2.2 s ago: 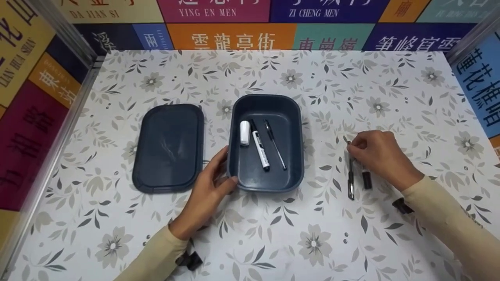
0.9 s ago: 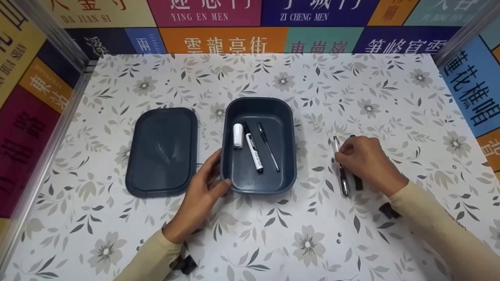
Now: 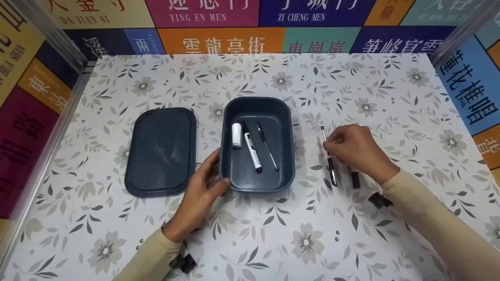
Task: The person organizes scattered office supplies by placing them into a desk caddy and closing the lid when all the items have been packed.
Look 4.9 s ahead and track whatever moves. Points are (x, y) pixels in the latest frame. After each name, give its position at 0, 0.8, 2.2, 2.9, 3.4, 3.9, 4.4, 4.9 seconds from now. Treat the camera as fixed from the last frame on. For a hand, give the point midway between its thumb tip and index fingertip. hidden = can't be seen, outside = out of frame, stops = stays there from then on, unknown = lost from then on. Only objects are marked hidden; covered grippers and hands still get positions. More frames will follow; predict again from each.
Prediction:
clear pen with black grip: (329, 156) (320, 153) (294, 144) (284, 143) (277, 143) (273, 145) (267, 147) (263, 156)
right hand: (330, 142) (322, 137) (296, 130) (286, 128) (278, 129) (275, 131) (268, 134) (265, 137)

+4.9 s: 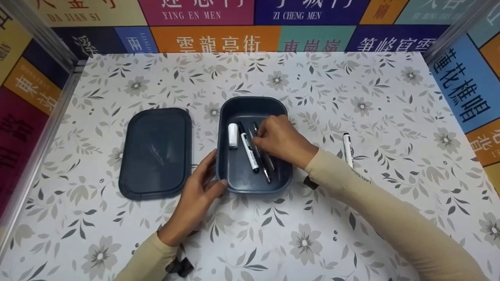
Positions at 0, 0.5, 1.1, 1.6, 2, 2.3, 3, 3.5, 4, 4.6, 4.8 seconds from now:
right hand: (262, 138) (265, 134) (277, 130) (289, 130) (302, 131) (311, 133) (327, 139) (342, 139) (350, 141) (352, 147) (352, 148)

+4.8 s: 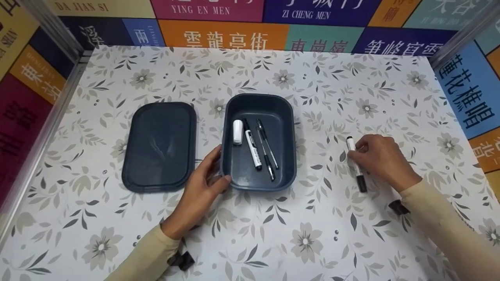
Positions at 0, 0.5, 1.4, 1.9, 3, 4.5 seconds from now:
white marker with black cap: (356, 164) (352, 159) (338, 152) (329, 144) (302, 138) (266, 152)
right hand: (356, 149) (353, 143) (339, 137) (331, 129) (305, 123) (269, 137)

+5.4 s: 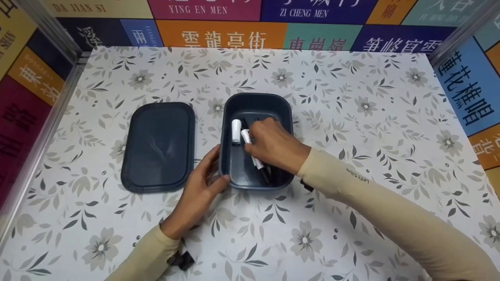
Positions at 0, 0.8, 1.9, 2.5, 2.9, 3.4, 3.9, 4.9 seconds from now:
left hand: (229, 156) (230, 156) (229, 156) (229, 156) (229, 156) (229, 156) (223, 149) (186, 145)
right hand: (257, 143) (251, 146) (260, 135) (262, 135) (261, 136) (258, 129) (242, 127) (194, 161)

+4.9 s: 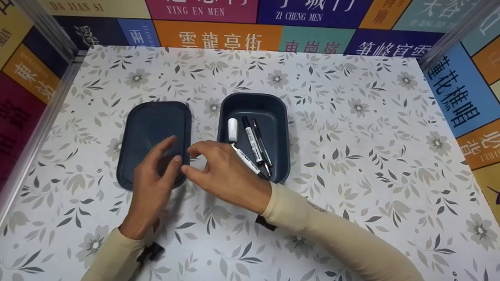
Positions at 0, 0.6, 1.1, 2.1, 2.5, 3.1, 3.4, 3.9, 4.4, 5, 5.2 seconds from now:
dark blue plastic lid: (155, 145) (155, 145) (156, 145) (157, 146) (154, 146) (149, 139) (158, 130) (192, 121) (227, 118) (253, 117) (261, 117)
left hand: (183, 143) (153, 147) (135, 156) (132, 163) (128, 164) (123, 164) (133, 159) (167, 151) (200, 148) (227, 145) (234, 145)
right hand: (190, 158) (174, 172) (184, 168) (191, 166) (188, 164) (186, 161) (197, 151) (232, 143) (267, 141) (291, 145) (297, 145)

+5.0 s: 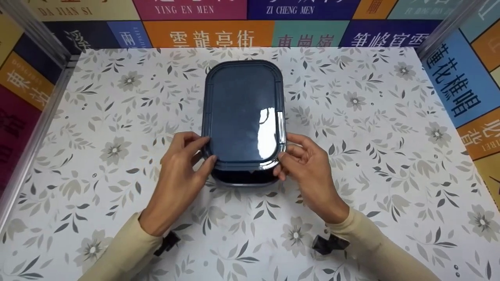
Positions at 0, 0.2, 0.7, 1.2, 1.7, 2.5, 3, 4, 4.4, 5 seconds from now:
dark blue plastic lid: (244, 116) (251, 115) (261, 110) (264, 108) (259, 99) (228, 100) (218, 106) (246, 124) (249, 125) (245, 132)
left hand: (218, 145) (226, 145) (236, 145) (242, 149) (246, 140) (249, 123) (234, 122) (223, 130) (217, 129) (212, 133)
right hand: (284, 143) (290, 142) (299, 137) (298, 136) (292, 137) (259, 147) (242, 153) (292, 120) (287, 135) (283, 143)

